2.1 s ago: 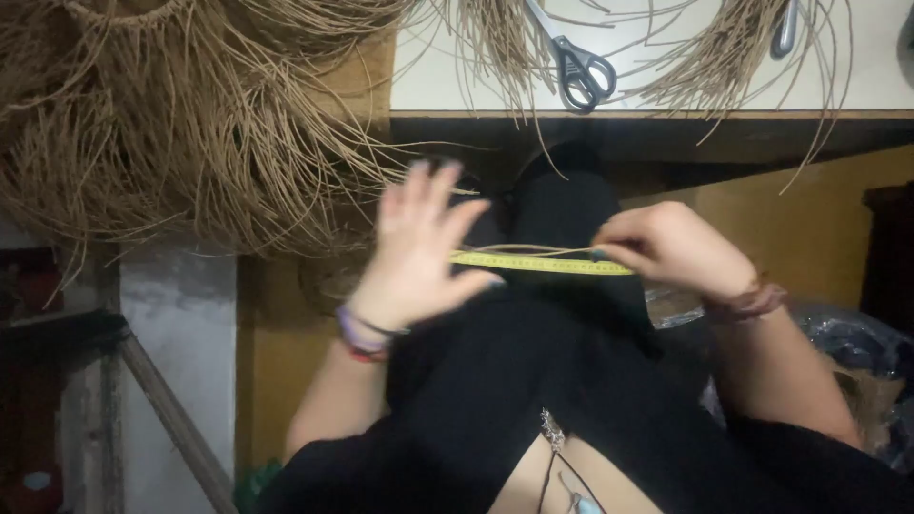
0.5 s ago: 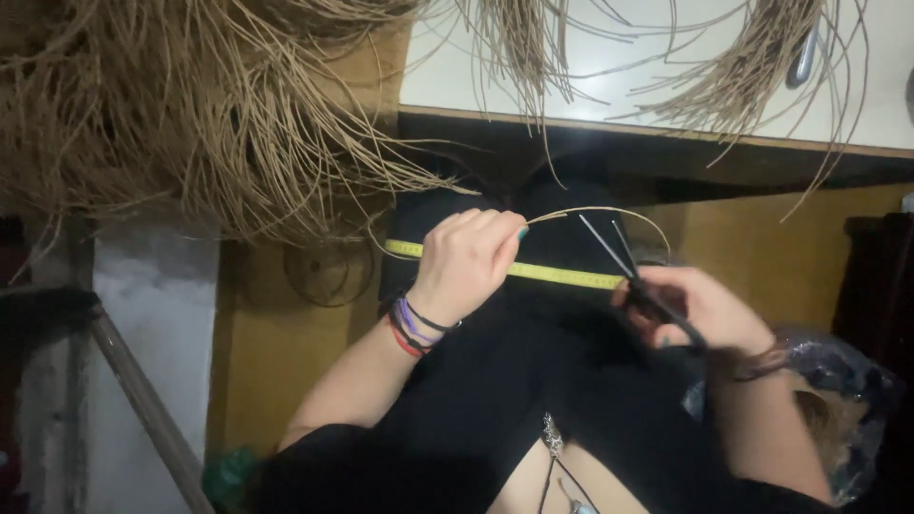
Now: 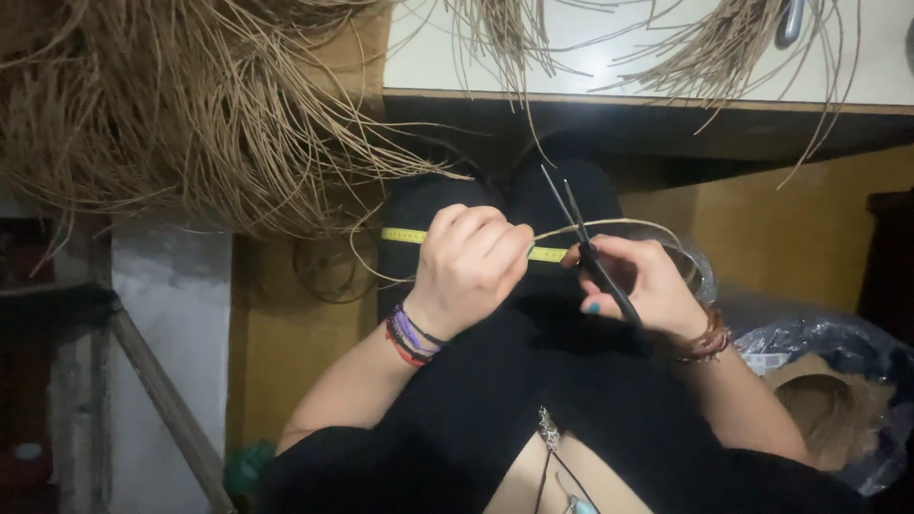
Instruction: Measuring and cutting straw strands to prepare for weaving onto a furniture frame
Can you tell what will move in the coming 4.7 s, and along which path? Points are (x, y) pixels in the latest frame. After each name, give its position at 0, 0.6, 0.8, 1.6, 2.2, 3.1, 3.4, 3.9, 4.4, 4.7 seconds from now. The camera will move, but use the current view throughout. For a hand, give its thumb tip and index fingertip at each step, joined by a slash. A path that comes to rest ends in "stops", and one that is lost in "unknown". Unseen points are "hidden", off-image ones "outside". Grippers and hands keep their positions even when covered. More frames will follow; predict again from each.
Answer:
black-handled scissors: (593, 257) (588, 252) (618, 191) (564, 35) stops
small bunch of straw strands: (534, 238) (545, 266) (523, 235) (514, 183) (540, 188) (506, 226) (558, 265) (522, 217) (543, 239) (556, 243)
left hand: (530, 237)/(534, 232) (536, 275)/(553, 289) (517, 249)/(532, 261) (512, 201)/(532, 207) (543, 190)/(567, 182) (359, 179)/(245, 170) (561, 257)/(545, 234) (406, 217)/(412, 217) (525, 239)/(515, 190) (556, 241)/(551, 240)
right hand: (573, 314)/(570, 270) (583, 295)/(581, 284) (596, 242)/(591, 189) (597, 179)/(578, 202) (546, 218)/(534, 216) (593, 245)/(584, 248) (569, 246)/(567, 249) (674, 235)/(666, 224) (565, 242)/(562, 238) (583, 242)/(583, 248)

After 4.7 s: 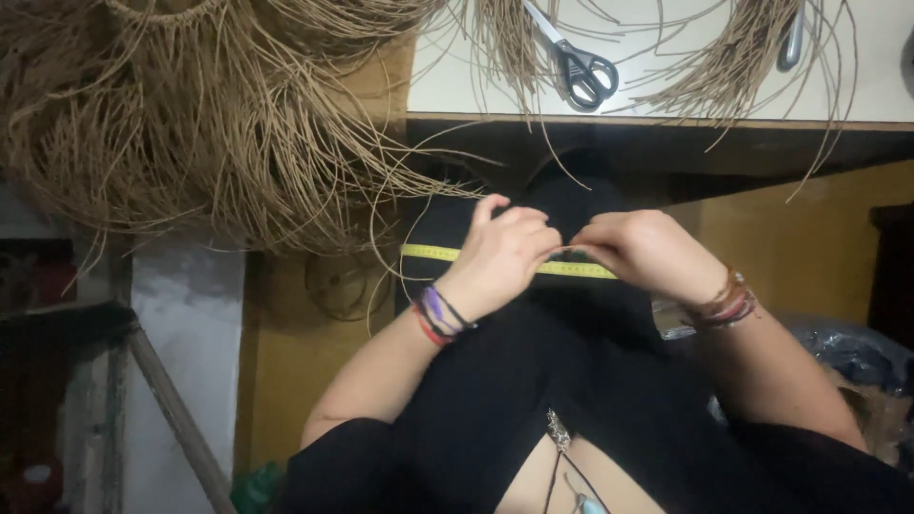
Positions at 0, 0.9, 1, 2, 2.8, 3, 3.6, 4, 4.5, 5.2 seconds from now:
black-handled scissors: (570, 57) (570, 57) (570, 57) (622, 69) (584, 258) (584, 265) (598, 72) (561, 68) stops
small bunch of straw strands: (560, 250) (569, 242) (563, 231) (519, 204) (551, 247) (556, 261) (538, 257) (533, 236) (521, 196) (550, 185)
left hand: (560, 247)/(556, 247) (575, 260)/(572, 226) (556, 242)/(558, 244) (503, 222)/(516, 230) (546, 252)/(551, 264) (550, 263)/(558, 283) (532, 265)/(546, 275) (514, 252)/(538, 257) (527, 169)/(552, 167) (556, 185)/(579, 184)
right hand: (587, 250)/(586, 255) (578, 247)/(579, 244) (578, 232)/(589, 227) (628, 112)/(664, 84) (582, 317)/(574, 277) (581, 320)/(575, 288) (610, 129)/(619, 72) (588, 93)/(589, 96) (576, 210)/(563, 209) (556, 212)/(539, 210)

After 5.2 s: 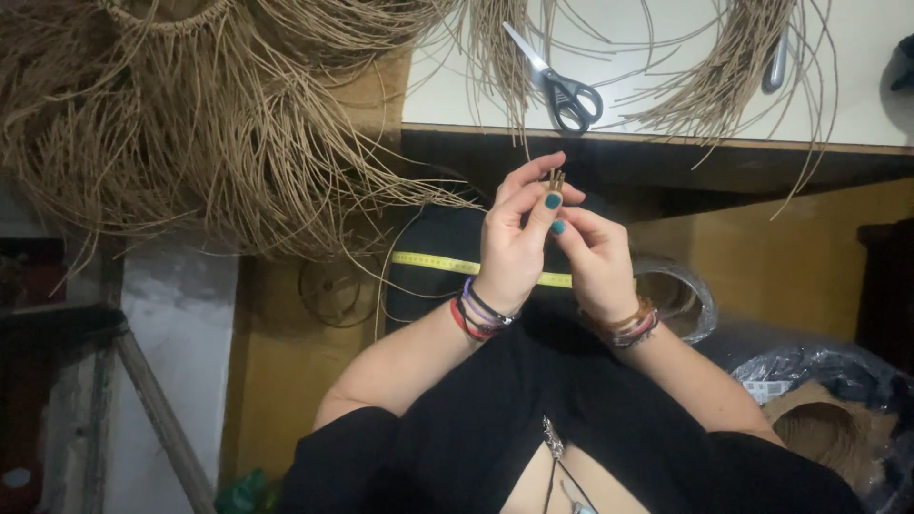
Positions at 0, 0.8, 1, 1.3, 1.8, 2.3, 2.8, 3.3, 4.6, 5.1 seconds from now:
black-handled scissors: (556, 83) (556, 83) (556, 83) (556, 83) (556, 83) (556, 83) (556, 83) (576, 95) (580, 272) (581, 286)
small bunch of straw strands: (553, 193) (475, 230) (521, 262) (569, 278) (503, 233) (564, 262) (561, 253) (535, 228) (548, 257) (557, 276)
left hand: (559, 193)/(581, 193) (316, 172)/(322, 148) (447, 213)/(386, 169) (575, 280)/(566, 262) (364, 245)/(359, 239) (547, 273)/(544, 268) (553, 274)/(560, 247) (520, 241)/(526, 251) (540, 259)/(548, 268) (550, 282)/(561, 305)
right hand: (558, 219)/(541, 218) (637, 269)/(626, 265) (598, 273)/(594, 267) (585, 283)/(586, 275) (645, 254)/(636, 241) (592, 259)/(594, 261) (585, 254)/(581, 255) (595, 130)/(601, 91) (576, 331)/(565, 293) (582, 341)/(566, 313)

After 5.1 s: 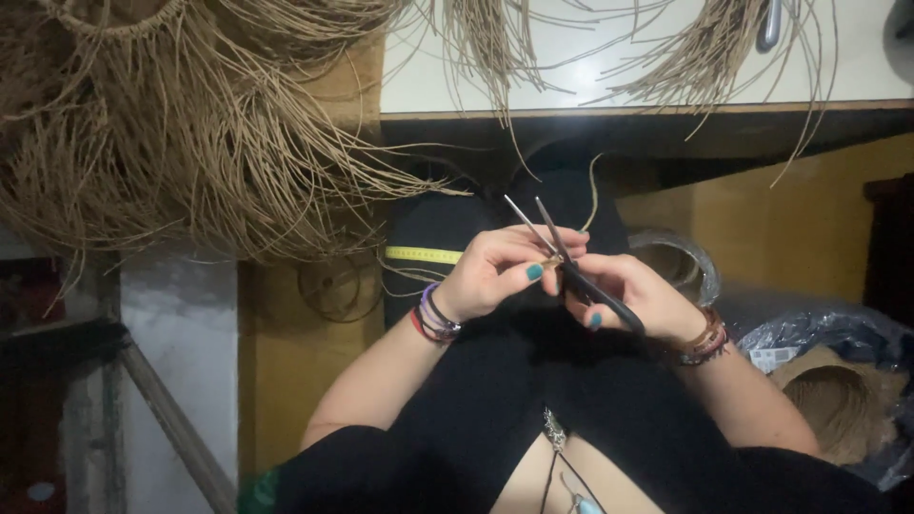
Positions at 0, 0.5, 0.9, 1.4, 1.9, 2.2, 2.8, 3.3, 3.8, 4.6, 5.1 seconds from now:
black-handled scissors: (573, 271) (587, 70) (548, 56) (548, 56) (548, 56) (548, 56) (548, 56) (548, 56) (548, 56) (548, 56) (557, 64)
small bunch of straw strands: (548, 261) (529, 237) (518, 239) (515, 186) (519, 191) (511, 184) (475, 221) (516, 258) (537, 251) (551, 241) (517, 206)
left hand: (542, 268)/(555, 291) (517, 252)/(534, 262) (507, 247)/(521, 273) (518, 183)/(545, 179) (524, 189)/(551, 182) (511, 182)/(537, 196) (342, 150)/(345, 141) (343, 196)/(283, 152) (488, 260)/(490, 253) (558, 267)/(558, 205) (505, 224)/(516, 229)
right hand: (578, 327)/(562, 299) (604, 106)/(620, 56) (556, 143)/(541, 141) (540, 229)/(537, 227) (530, 225)/(524, 226) (532, 224)/(536, 200) (562, 242)/(559, 255) (611, 261)/(616, 257) (622, 250)/(632, 256) (557, 249)/(562, 245) (579, 99)/(590, 75)

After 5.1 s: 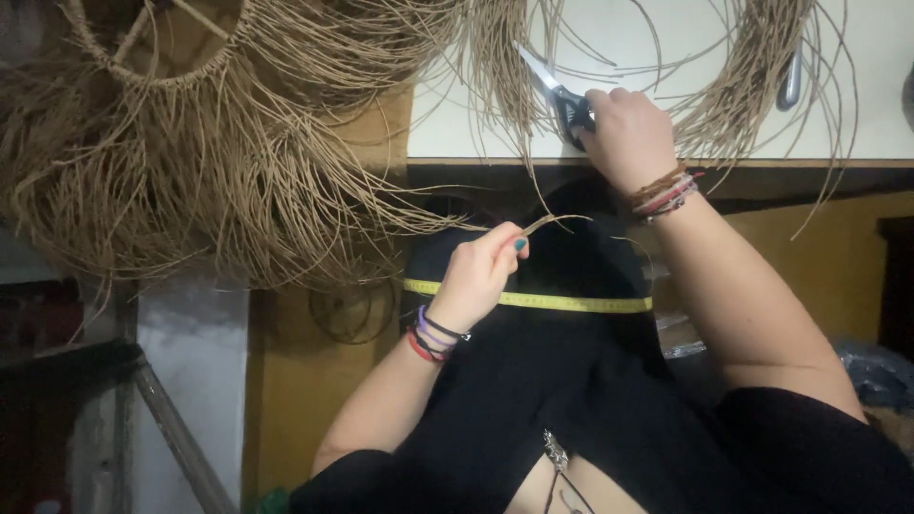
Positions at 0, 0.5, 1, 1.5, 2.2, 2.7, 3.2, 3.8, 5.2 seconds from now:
black-handled scissors: (564, 99) (609, 104) (602, 277) (583, 294) (574, 93) (555, 94) stops
small bunch of straw strands: (524, 233) (510, 219) (542, 261) (552, 301) (519, 264) (486, 245) (526, 215) (515, 237) (525, 255)
left hand: (512, 249)/(523, 255) (499, 236)/(511, 245) (526, 264)/(542, 258) (538, 308)/(546, 317) (522, 274)/(538, 282) (488, 221)/(514, 203) (527, 208)/(547, 198) (453, 186)/(468, 179) (404, 267)/(419, 251)
right hand: (585, 130)/(597, 108) (621, 126)/(645, 89) (615, 336)/(581, 300) (591, 347)/(580, 324) (587, 128)/(595, 90) (585, 223)/(573, 248) (541, 243)/(537, 239) (549, 255)/(538, 273) (663, 260)/(668, 269)

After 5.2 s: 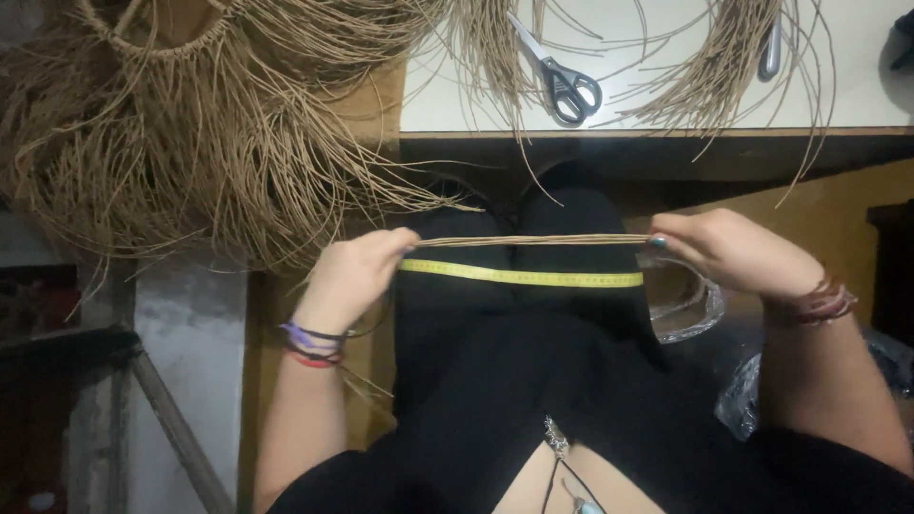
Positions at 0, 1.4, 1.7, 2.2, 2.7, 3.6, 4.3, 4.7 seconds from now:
black-handled scissors: (557, 74) (581, 88) (625, 217) (576, 246) (579, 261) (602, 105) stops
small bunch of straw strands: (521, 240) (507, 209) (492, 202) (538, 239) (543, 260) (525, 244) (612, 164) outside
left hand: (402, 251)/(417, 236) (497, 227)/(507, 238) (486, 219)/(497, 230) (528, 248)/(537, 262) (535, 270)/(546, 291) (521, 250)/(547, 247) (480, 282)/(495, 266) (495, 150)/(492, 97)
right hand: (658, 244)/(663, 253) (603, 113)/(623, 95) (671, 261)/(618, 238) (575, 290)/(571, 266) (595, 304)/(587, 298) (582, 192)/(559, 189) (769, 164)/(772, 155) (776, 94)/(788, 73)

